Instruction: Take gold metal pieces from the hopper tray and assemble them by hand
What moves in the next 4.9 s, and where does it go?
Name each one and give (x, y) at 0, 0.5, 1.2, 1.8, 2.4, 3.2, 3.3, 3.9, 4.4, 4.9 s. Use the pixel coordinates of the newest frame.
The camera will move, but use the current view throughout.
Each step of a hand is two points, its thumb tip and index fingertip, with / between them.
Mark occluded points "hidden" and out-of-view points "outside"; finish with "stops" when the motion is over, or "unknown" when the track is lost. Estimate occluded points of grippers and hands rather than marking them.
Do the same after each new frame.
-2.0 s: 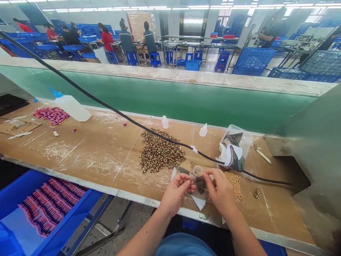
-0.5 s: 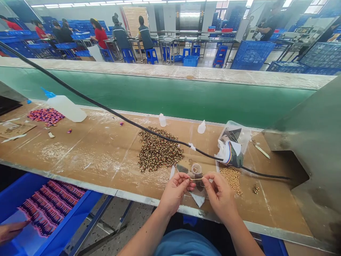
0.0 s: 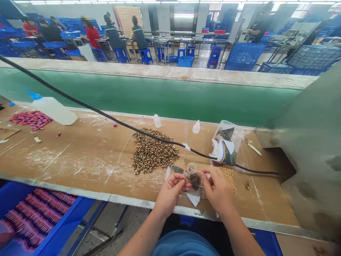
thin wooden stick: (195, 173) (201, 186) (201, 186) (201, 186) (201, 186) hidden hidden hidden hidden hidden
gold metal piece: (185, 181) (186, 181) (192, 186) (198, 190) (198, 191) (202, 190) stops
small pale gold cap: hidden hidden hidden hidden (230, 191) (205, 190) (205, 190) (204, 190) hidden hidden
left hand: (185, 181)/(182, 180) (188, 182)/(182, 179) (193, 188)/(189, 185) (200, 191)/(194, 190) (201, 192)/(195, 191) (205, 190)/(199, 189) (204, 190)/(199, 189) (204, 189)/(198, 188) (205, 191)/(200, 190) (206, 192)/(200, 191)
right hand: (202, 172)/(200, 174) (222, 184)/(219, 186) (237, 191)/(233, 195) (234, 194)/(230, 194) (235, 192)/(230, 194) (210, 191)/(207, 194) (210, 191)/(207, 194) (210, 193)/(206, 194) stops

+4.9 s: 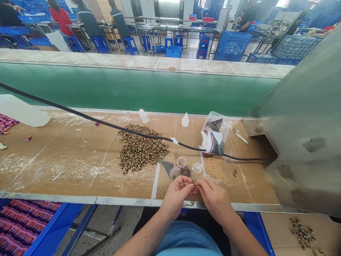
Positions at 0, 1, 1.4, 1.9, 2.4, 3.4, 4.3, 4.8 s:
thin wooden stick: hidden hidden hidden hidden hidden hidden (243, 172) (244, 179)
left hand: (197, 185)/(191, 184) (193, 183)/(190, 182) (194, 183)/(190, 182) (194, 183)/(190, 183) (194, 185)/(190, 184) (197, 190)/(195, 186) (198, 203)/(197, 199) unknown
right hand: (200, 187)/(196, 186) (199, 186)/(194, 185) (199, 187)/(192, 184) (199, 184)/(196, 186) (199, 186)/(196, 188) (205, 188)/(203, 191) (247, 181)/(245, 177) (249, 186)/(246, 179)

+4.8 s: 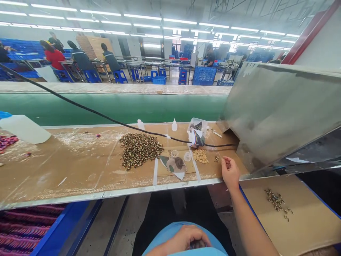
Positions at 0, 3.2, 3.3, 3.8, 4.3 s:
thin wooden stick: (220, 156) (220, 157) (220, 156) (180, 153) (174, 154)
right hand: (223, 159)/(223, 159) (220, 160)/(224, 161) (220, 159)/(223, 161) (183, 152)/(182, 153) (178, 148)/(179, 154)

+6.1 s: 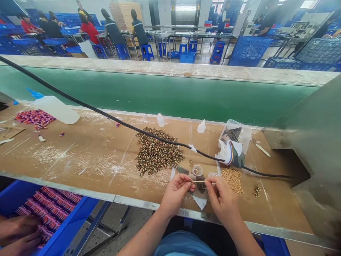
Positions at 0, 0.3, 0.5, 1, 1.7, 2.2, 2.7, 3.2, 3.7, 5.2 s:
thin wooden stick: (199, 181) (200, 181) (200, 182) (202, 178) (204, 175) (203, 172) (200, 181) (199, 182) (206, 188) (206, 188)
gold metal piece: (192, 181) (192, 181) (192, 182) (192, 183) (192, 183) (192, 182) (191, 182) (192, 182) (192, 182) (197, 191)
left hand: (193, 183)/(189, 181) (192, 183)/(189, 182) (192, 183)/(189, 182) (192, 183)/(189, 182) (191, 183)/(189, 182) (191, 182)/(189, 182) (192, 182)/(189, 182) (191, 183)/(189, 182) (192, 183)/(189, 182) (198, 192)/(194, 190)
right hand: (208, 182)/(207, 185) (211, 183)/(209, 185) (211, 183)/(209, 185) (212, 180)/(210, 181) (207, 172)/(206, 174) (209, 173)/(208, 174) (210, 180)/(209, 185) (208, 181)/(207, 185) (207, 173)/(205, 173) (237, 196)/(234, 198)

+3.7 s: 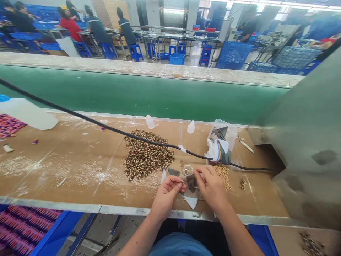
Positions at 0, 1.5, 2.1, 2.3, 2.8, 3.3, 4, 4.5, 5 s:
gold metal piece: (182, 183) (188, 191) stops
left hand: (182, 184)/(180, 183) (188, 192)/(185, 190) stops
right hand: (196, 172)/(194, 173) (226, 191)/(223, 194) (225, 191)/(222, 192) (225, 191)/(222, 193) (224, 189)/(221, 192) (223, 188)/(219, 190) (221, 190)/(215, 189) (220, 189)/(216, 191) (219, 188)/(216, 190)

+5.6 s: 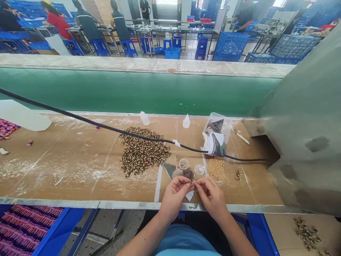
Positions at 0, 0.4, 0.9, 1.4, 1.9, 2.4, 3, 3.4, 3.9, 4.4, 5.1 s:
right hand: (198, 184)/(196, 185) (199, 185)/(196, 186) (199, 185)/(196, 186) (197, 184)/(196, 188) (197, 187)/(195, 188) (197, 187)/(194, 187) (197, 187)/(194, 187) (197, 188)/(193, 188) (197, 194)/(191, 185) (195, 189)/(193, 187) (196, 191)/(193, 190)

